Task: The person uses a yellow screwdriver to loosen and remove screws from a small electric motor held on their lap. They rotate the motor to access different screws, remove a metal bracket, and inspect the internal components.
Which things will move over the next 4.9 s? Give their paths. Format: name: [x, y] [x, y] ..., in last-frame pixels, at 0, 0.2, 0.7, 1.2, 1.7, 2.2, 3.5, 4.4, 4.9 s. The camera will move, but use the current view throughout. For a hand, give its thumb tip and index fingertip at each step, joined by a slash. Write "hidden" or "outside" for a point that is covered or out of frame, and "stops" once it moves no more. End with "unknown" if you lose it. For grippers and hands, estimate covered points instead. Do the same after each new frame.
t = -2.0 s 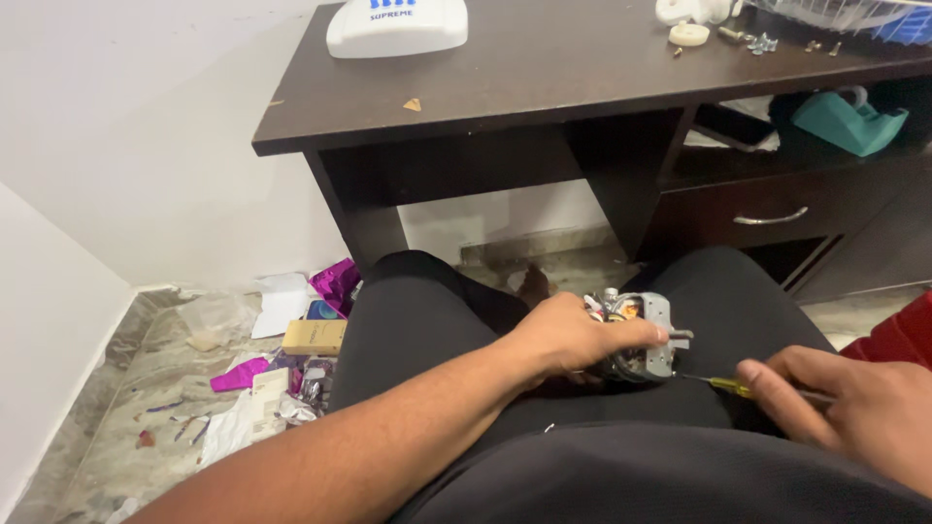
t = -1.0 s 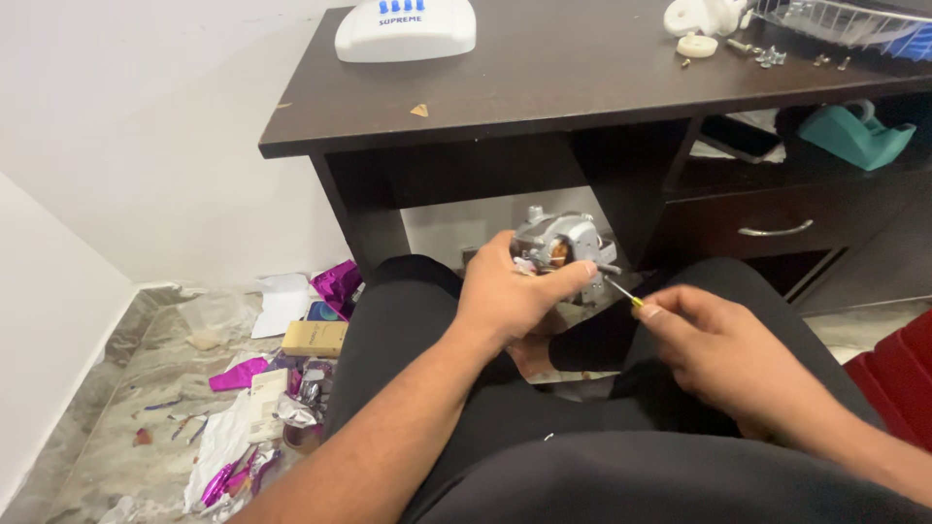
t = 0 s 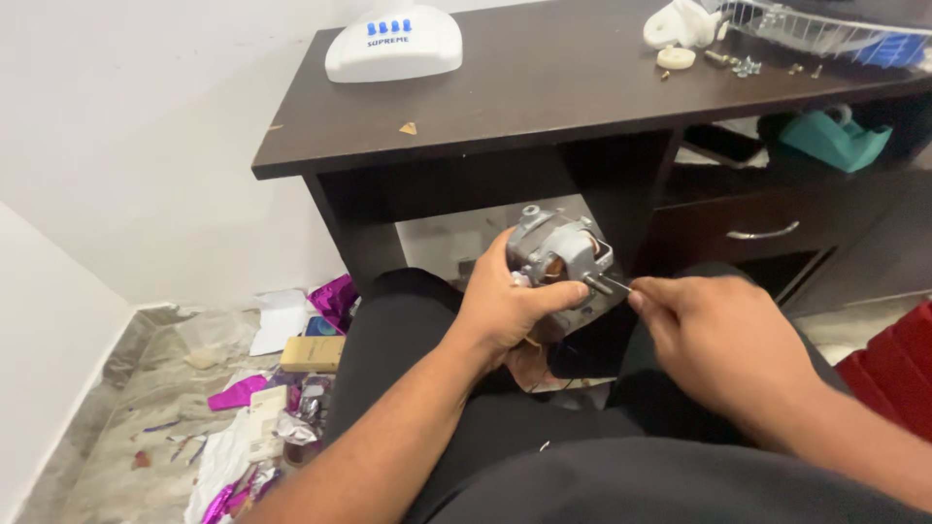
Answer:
small grey electric motor: [558, 255] [558, 248] [566, 252] [547, 244] [549, 253] [544, 265] [508, 255] [563, 257] [622, 260]
yellow-handled screwdriver: [635, 293] [643, 297] [649, 289] [651, 282] [634, 300] [619, 308] [567, 291] [619, 299] [624, 291]
left hand: [581, 292]/[557, 237] [584, 288]/[559, 231] [590, 292]/[561, 231] [564, 267]/[557, 227] [579, 291]/[545, 226] [565, 300]/[547, 259] [535, 280]/[517, 248] [586, 294]/[543, 240] [495, 351]/[453, 274]
right hand: [649, 304]/[647, 314] [650, 282]/[629, 300] [663, 294]/[661, 302] [667, 277]/[649, 290] [654, 286]/[636, 300] [633, 315]/[624, 329] [578, 291]/[585, 301] [624, 245]/[589, 299] [675, 237]/[633, 285]

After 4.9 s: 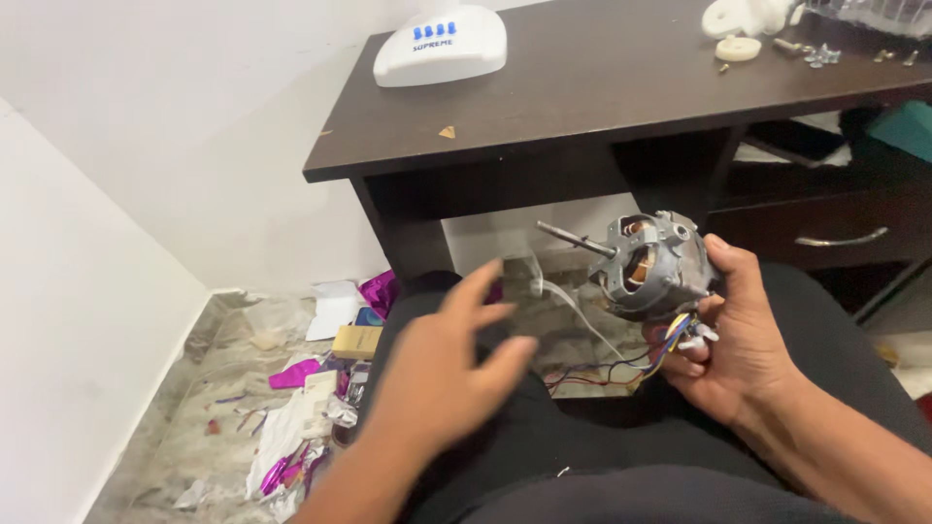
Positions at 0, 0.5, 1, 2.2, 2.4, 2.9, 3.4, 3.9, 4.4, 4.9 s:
small grey electric motor: [655, 266] [609, 341] [675, 407] [699, 418] [699, 418] [703, 421] [749, 433] [780, 450] [793, 457] [807, 469]
yellow-handled screwdriver: [654, 299] [660, 290] [724, 374] [847, 400] [848, 395] [847, 400] [878, 431] [894, 465] [898, 474] [904, 495]
left hand: [517, 354]/[479, 275] [538, 264]/[482, 225] [697, 401]/[702, 383] [732, 470]/[729, 398] [732, 472]/[731, 400] [737, 474]/[728, 403] [796, 495]/[759, 412] [824, 516]/[784, 428] outside/[797, 432] outside/[807, 442]
right hand: [714, 244]/[666, 293] [627, 330]/[620, 299] [703, 444]/[720, 327] [823, 408]/[839, 386] [836, 407]/[835, 378] [862, 426]/[845, 386] [865, 429]/[860, 407] [882, 475]/[885, 460] [886, 488]/[892, 475] [894, 495]/[892, 480]

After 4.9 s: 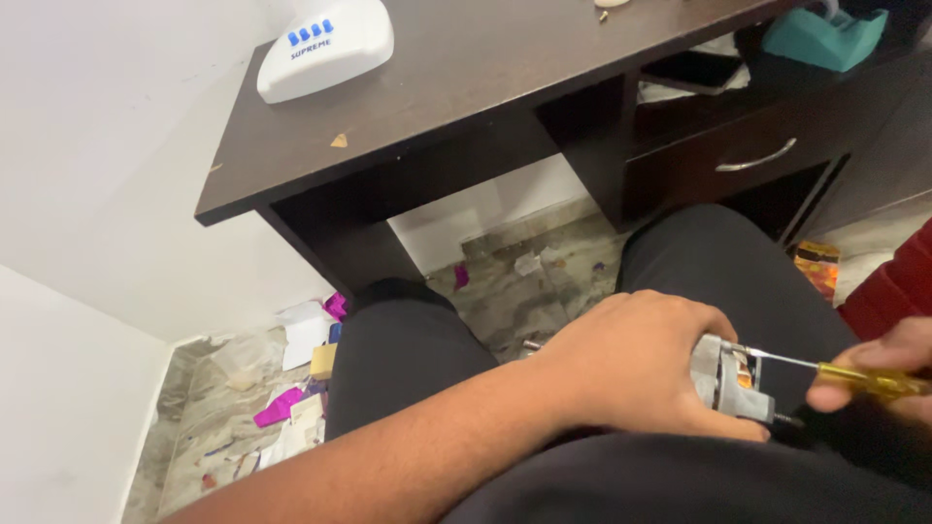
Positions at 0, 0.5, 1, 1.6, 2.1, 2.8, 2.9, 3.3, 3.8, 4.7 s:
small grey electric motor: [717, 386] [685, 382] [674, 367] [666, 360] [658, 371] [695, 373] [695, 367] [680, 352] [642, 334] [618, 351]
yellow-handled screwdriver: [852, 377] [823, 366] [847, 329] [705, 279] [685, 266] [731, 262] [739, 260] [723, 256] [769, 223] [690, 249]
left hand: [752, 443]/[720, 359] [705, 434]/[736, 354] [704, 434]/[660, 315] [680, 420]/[609, 302] [666, 429]/[651, 408] [691, 421]/[640, 376] [691, 415]/[642, 379] [669, 386]/[635, 339] [668, 367]/[650, 325] [619, 390]/[625, 314]
right hand: [843, 379]/[841, 366] [836, 388]/[806, 355] [815, 365]/[797, 339] [694, 299]/[669, 311] [670, 280]/[675, 314] [704, 279]/[697, 308] [708, 275]/[696, 304] [693, 265]/[683, 292] [746, 220]/[739, 213] [714, 229]/[704, 187]

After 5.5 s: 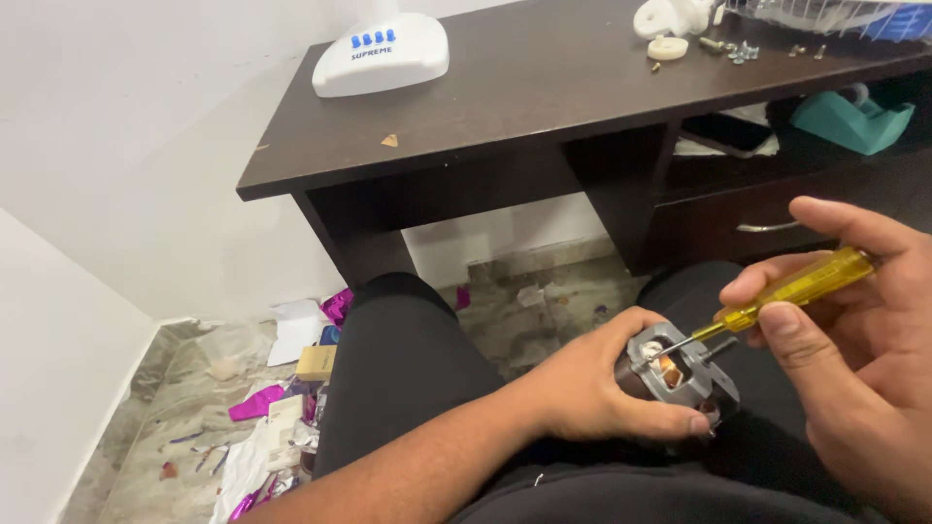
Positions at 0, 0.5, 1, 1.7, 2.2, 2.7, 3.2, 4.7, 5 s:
small grey electric motor: [673, 378] [699, 387] [744, 406] [791, 428] [789, 432] [796, 436] [788, 434] [811, 446] [813, 449]
yellow-handled screwdriver: [757, 311] [795, 315] [854, 408] [880, 463] [872, 470] [886, 484] [867, 496] [890, 502] [883, 523]
left hand: [691, 434]/[672, 344] [727, 448]/[681, 359] [777, 489]/[718, 351] [803, 508]/[760, 384] [798, 515]/[758, 390] [807, 519]/[778, 382] [801, 520]/[769, 401] [808, 523]/[778, 404] [807, 518]/[785, 401]
right hand: [774, 306]/[807, 214] [795, 296]/[798, 295] [872, 415]/[864, 412] [877, 487]/[852, 479] [878, 487]/[854, 463] [912, 503]/[893, 487] [866, 494]/[845, 492] outside/[870, 518] outside

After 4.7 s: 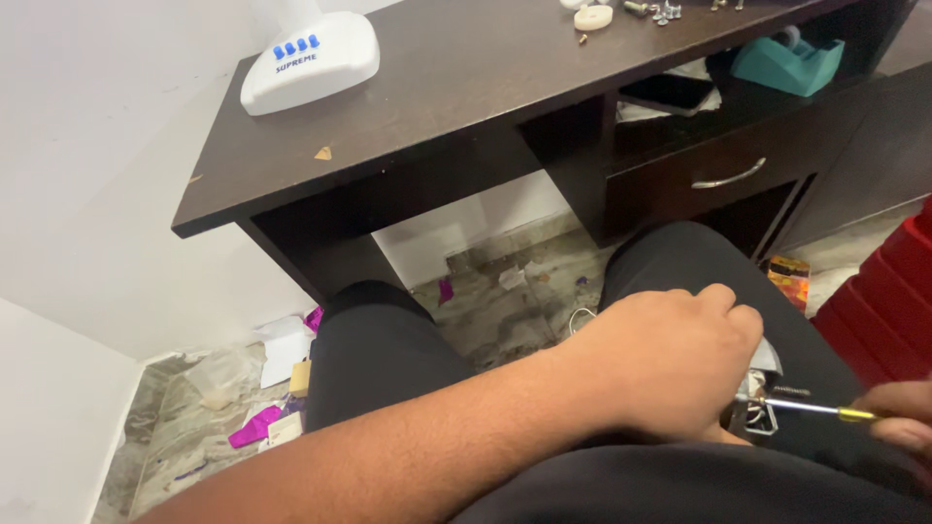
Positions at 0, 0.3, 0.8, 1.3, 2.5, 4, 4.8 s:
small grey electric motor: [746, 386] [747, 388] [744, 395] [750, 391] [737, 383] [723, 376] [741, 374]
yellow-handled screwdriver: [865, 416] [861, 438] [847, 430] [863, 432] [829, 415] [847, 422] [859, 409]
left hand: [748, 460]/[714, 350] [747, 455]/[720, 346] [743, 451]/[721, 352] [738, 447]/[716, 353] [735, 449]/[718, 347] [740, 453]/[700, 331] [766, 447]/[722, 324]
right hand: [852, 443]/[850, 434] [851, 452]/[837, 445] [831, 445]/[811, 437] [850, 426]/[828, 421] [820, 431]/[804, 421] [844, 430]/[828, 434] [849, 414]/[837, 422]

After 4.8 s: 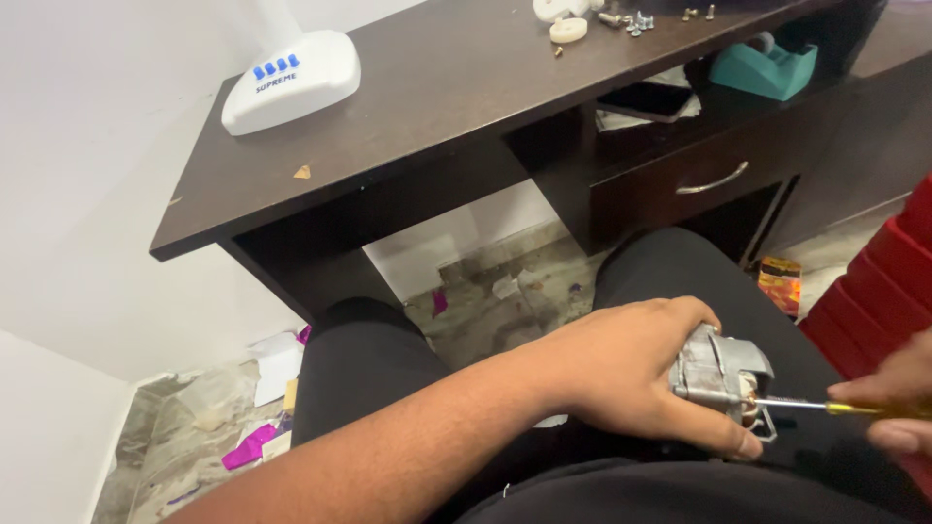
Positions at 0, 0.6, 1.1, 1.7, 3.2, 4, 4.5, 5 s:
small grey electric motor: [719, 383] [723, 390] [726, 399] [721, 400] [711, 386] [623, 360] [594, 360] [580, 367]
yellow-handled screwdriver: [853, 409] [859, 436] [852, 458] [836, 447] [857, 422] [684, 284] [601, 280] [541, 301]
left hand: [743, 459]/[701, 332] [746, 469]/[705, 334] [739, 470]/[714, 340] [734, 473]/[718, 336] [725, 459]/[702, 326] [620, 408]/[616, 313] [581, 399]/[592, 335] [582, 406]/[553, 318]
right hand: [844, 414]/[832, 423] [867, 426]/[851, 436] [829, 426]/[814, 461] [833, 450]/[823, 446] [854, 437]/[848, 421] [654, 259]/[683, 193] [601, 281]/[587, 242] [536, 313]/[494, 240]

